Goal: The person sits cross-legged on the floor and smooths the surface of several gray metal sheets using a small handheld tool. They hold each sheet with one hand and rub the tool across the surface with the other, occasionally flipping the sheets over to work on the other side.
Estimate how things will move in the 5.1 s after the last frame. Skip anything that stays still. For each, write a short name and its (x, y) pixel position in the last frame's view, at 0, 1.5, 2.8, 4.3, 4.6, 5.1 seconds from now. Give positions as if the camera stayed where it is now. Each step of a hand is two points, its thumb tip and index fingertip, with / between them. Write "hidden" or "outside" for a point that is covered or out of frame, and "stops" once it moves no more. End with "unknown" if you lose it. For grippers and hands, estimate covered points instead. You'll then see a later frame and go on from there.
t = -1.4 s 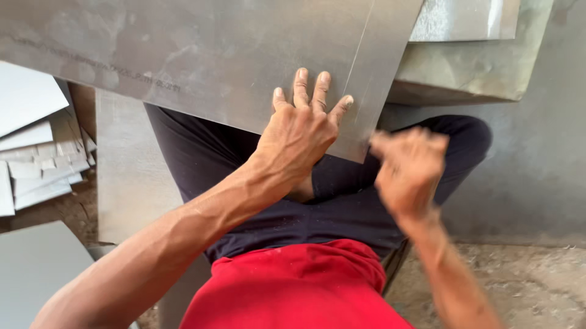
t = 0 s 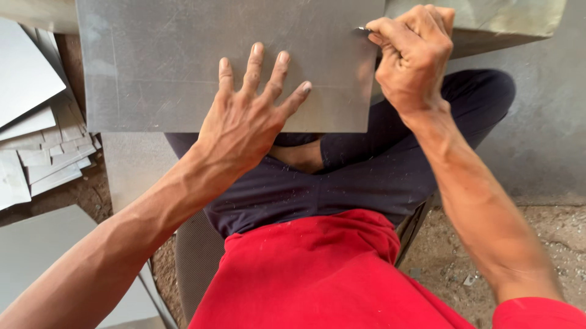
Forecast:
plain gray metal sheet: (229, 50) (262, 46) (239, 36) (232, 47) (240, 50) (252, 45)
small flat metal hand tool: (363, 30) (451, 100) (386, 57) hidden (426, 89) (485, 119)
left hand: (272, 117)/(304, 83) (308, 103)/(354, 65) (290, 113)/(324, 71) (310, 120)/(354, 67) (319, 100)/(376, 45) (328, 103)/(377, 59)
right hand: (378, 32)/(369, 39) (452, 115)/(442, 104) (385, 67)/(380, 67) (363, 159)/(364, 157) (426, 106)/(433, 98) (485, 95)/(478, 93)

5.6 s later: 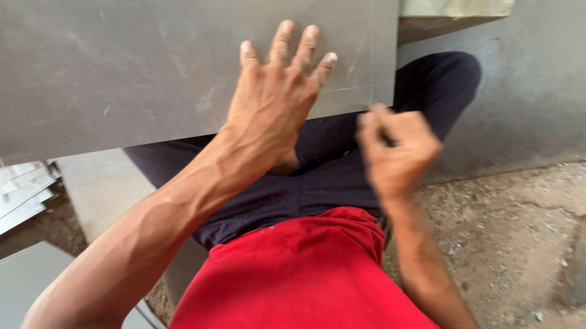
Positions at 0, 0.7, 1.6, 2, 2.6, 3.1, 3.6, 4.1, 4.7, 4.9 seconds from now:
plain gray metal sheet: (192, 59) (155, 42) (213, 47) (181, 64) (200, 49) (202, 44) (207, 49) (168, 50) (191, 47) (211, 46)
small flat metal hand tool: (377, 114) (344, 33) (374, 76) (307, 32) (367, 66) (418, 79) (365, 99) (365, 99) (310, 176) (366, 107)
left hand: (281, 108)/(325, 52) (257, 105)/(293, 64) (234, 107)/(272, 50) (203, 131)/(240, 87) (256, 109)/(295, 41) (274, 144)/(289, 54) (254, 105)/(291, 48) (197, 99)/(247, 61) (237, 117)/(270, 63) (269, 105)/(300, 47)
right hand: (351, 111)/(358, 108) (354, 36)/(355, 33) (378, 84)/(383, 63) (322, 45)/(316, 46) (367, 74)/(372, 62) (421, 68)/(416, 64) (361, 94)/(368, 84) (371, 93)/(374, 86) (320, 158)/(310, 157) (354, 115)/(359, 111)

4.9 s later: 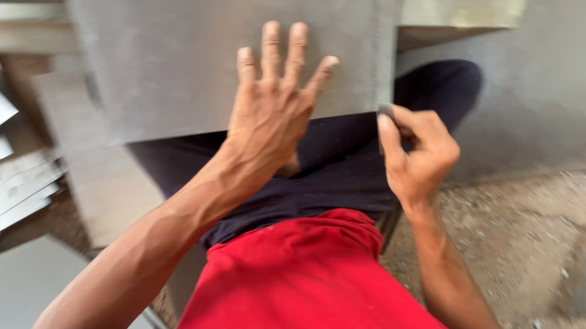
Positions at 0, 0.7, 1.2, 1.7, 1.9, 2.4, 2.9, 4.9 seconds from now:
plain gray metal sheet: (233, 55) (208, 59) (177, 71) (197, 71) (180, 73) (121, 93) outside outside
small flat metal hand tool: (385, 117) (310, 117) (332, 55) (341, 175) (336, 174) (325, 171) (190, 190) (305, 188)
left hand: (287, 113)/(321, 56) (272, 114)/(305, 53) (229, 124)/(264, 91) (279, 176)/(287, 151) (269, 205)/(278, 186) (143, 211)/(162, 202) outside unknown
right hand: (373, 125)/(378, 122) (330, 111)/(334, 115) (342, 63)/(342, 56) (347, 177)/(342, 176) (369, 137)/(355, 142) (293, 173)/(302, 174) (161, 210)/(151, 193) (304, 177)/(283, 163)

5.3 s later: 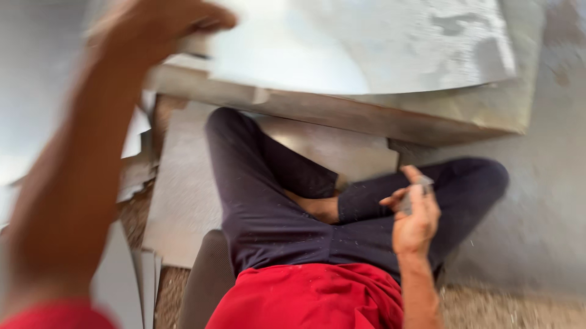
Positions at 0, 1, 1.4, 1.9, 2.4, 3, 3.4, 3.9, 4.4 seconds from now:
gray metal sheet with white mottled patches: hidden (287, 76) (290, 83) (296, 85) (298, 89) (298, 74) (295, 75) (303, 73) (315, 76)
small flat metal hand tool: (412, 195) (437, 95) (426, 171) (403, 137) (451, 164) (447, 147) (407, 157) (395, 200) (441, 140)
right hand: (420, 185)/(410, 168) (443, 106)/(443, 105) (417, 181)/(418, 185) (416, 140)/(420, 137) (456, 171)/(464, 163) (458, 165)/(463, 160) (435, 143)/(420, 138) (415, 207)/(408, 204) (444, 149)/(449, 140)

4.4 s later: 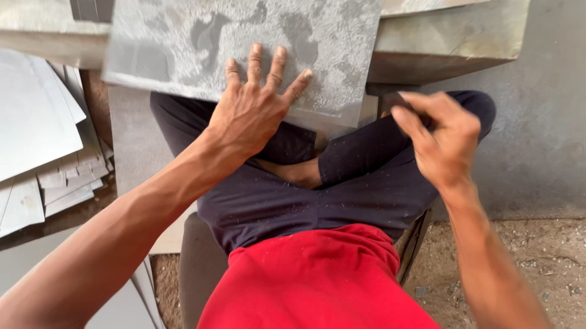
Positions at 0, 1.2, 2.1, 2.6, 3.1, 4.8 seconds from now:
gray metal sheet with white mottled patches: (243, 46) (266, 52) (260, 61) (229, 60) (217, 50) (215, 64)
small flat metal hand tool: (396, 102) hidden hidden (377, 63) (366, 52) (327, 185)
left hand: (269, 114)/(308, 71) (305, 124)/(344, 72) (293, 151)/(336, 80) (260, 121)/(300, 86) (282, 132)/(305, 76) (292, 136)/(320, 72)
right hand: (400, 113)/(405, 102) (352, 112)/(358, 117) (356, 127)/(359, 134) (379, 85)/(382, 75) (375, 64)/(373, 58) (340, 163)/(337, 166)

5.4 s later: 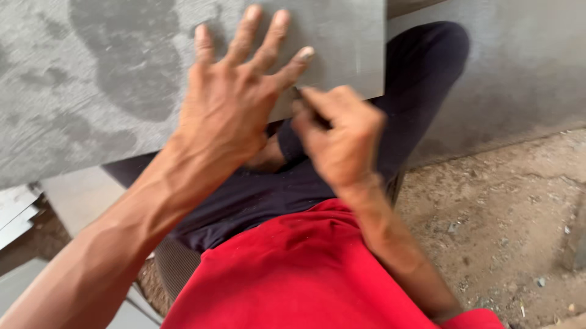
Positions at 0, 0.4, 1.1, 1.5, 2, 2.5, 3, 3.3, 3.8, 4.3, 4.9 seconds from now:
gray metal sheet with white mottled patches: (174, 64) (185, 66) (174, 52) (172, 46) (208, 58) (191, 62) (194, 58) (191, 57) (201, 59) (209, 56) (154, 55)
small flat metal hand tool: (302, 97) (413, 111) (390, 111) (356, 140) (317, 173) (368, 77) (304, 188) (358, 85) (418, 90) (363, 106) (328, 26)
left hand: (271, 112)/(317, 44) (266, 104)/(310, 52) (206, 108)/(277, 61) (251, 106)/(287, 64) (242, 129)/(283, 99) (229, 133)/(262, 75) (229, 126)/(262, 71) (243, 108)/(278, 57) (250, 113)/(286, 59) (251, 115)/(288, 59) (195, 123)/(236, 88)
right hand: (325, 93)/(331, 90) (430, 108)/(419, 92) (400, 106)/(404, 95) (355, 91)/(339, 83) (345, 165)/(337, 161) (369, 92)/(374, 79) (313, 166)/(299, 166) (366, 94)/(369, 87) (416, 80)/(411, 77) (333, 103)/(341, 100) (341, 49)/(338, 45)

